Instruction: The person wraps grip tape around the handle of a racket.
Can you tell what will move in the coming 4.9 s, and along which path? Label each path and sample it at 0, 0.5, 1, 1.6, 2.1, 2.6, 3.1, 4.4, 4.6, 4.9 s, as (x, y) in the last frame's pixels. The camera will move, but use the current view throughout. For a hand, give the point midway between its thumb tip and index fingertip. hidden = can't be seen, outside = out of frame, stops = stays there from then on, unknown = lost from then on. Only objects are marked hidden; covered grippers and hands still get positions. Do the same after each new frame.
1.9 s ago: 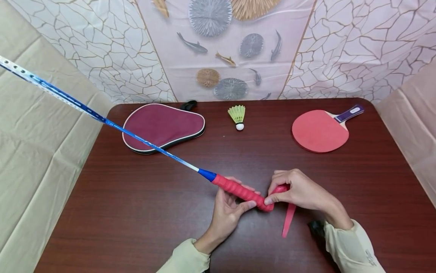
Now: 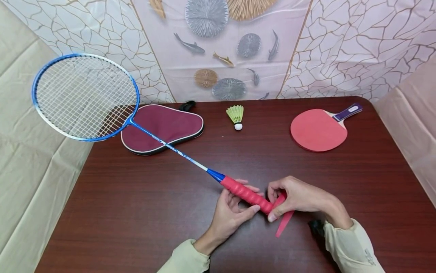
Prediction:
blue and white badminton racket: (165, 143) (160, 147) (158, 150) (162, 144) (161, 144) (159, 145) (175, 124) (157, 143) stops

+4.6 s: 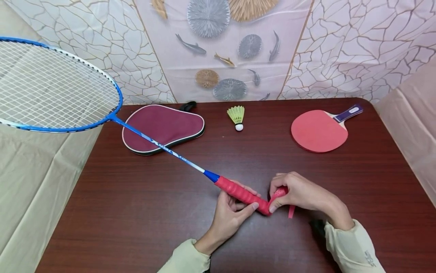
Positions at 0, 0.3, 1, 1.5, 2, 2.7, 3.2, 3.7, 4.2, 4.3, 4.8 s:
blue and white badminton racket: (157, 143) (156, 145) (157, 147) (160, 142) (170, 130) (156, 144) (157, 142) (159, 145) (156, 150) (155, 152) (151, 157)
right hand: (274, 204) (274, 203) (271, 204) (269, 207) (270, 207) (270, 210) (269, 214) (265, 217) (267, 216) (267, 216) (272, 208)

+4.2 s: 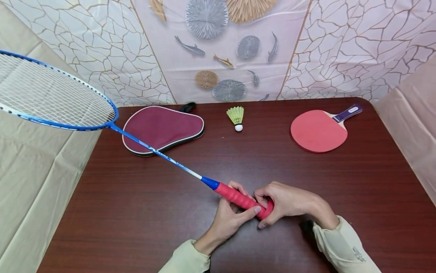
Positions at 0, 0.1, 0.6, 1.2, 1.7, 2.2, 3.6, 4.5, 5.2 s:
blue and white badminton racket: (155, 151) (154, 153) (151, 158) (136, 192) (150, 162) (154, 151) (156, 158) (156, 156) (161, 154)
right hand: (266, 216) (266, 216) (271, 208) (270, 203) (269, 211) (270, 208) (272, 208) (270, 202) (272, 210)

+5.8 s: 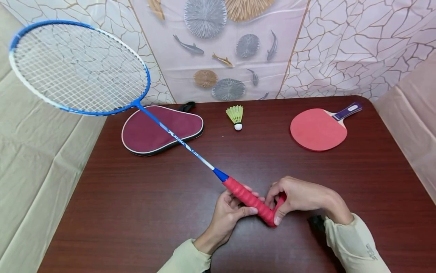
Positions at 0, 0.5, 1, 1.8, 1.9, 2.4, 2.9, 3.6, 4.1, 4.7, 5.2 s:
blue and white badminton racket: (174, 136) (169, 143) (162, 147) (157, 151) (157, 151) (162, 148) (161, 153) (154, 172) (151, 175) (149, 176) (149, 178)
right hand: (274, 215) (272, 214) (268, 214) (275, 204) (274, 205) (270, 209) (270, 213) (268, 217) (268, 214) (271, 208) (272, 205)

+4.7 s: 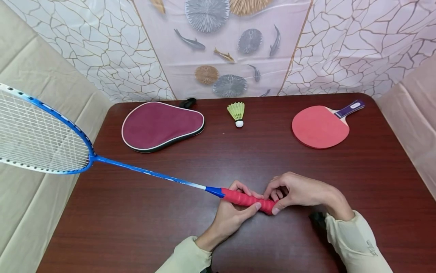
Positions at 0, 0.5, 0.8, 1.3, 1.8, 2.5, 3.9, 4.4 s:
blue and white badminton racket: (150, 173) (150, 175) (149, 178) (149, 175) (150, 173) (151, 167) (207, 188) (208, 189)
red grip tape: (255, 202) (256, 203) (256, 204) (255, 205) (256, 206) (259, 195) (294, 194) (294, 191)
left hand: (258, 199) (260, 201) (260, 202) (260, 204) (260, 204) (267, 190) (251, 195) (227, 188)
right hand: (272, 206) (273, 203) (273, 202) (274, 205) (276, 205) (284, 201) (320, 198) (320, 193)

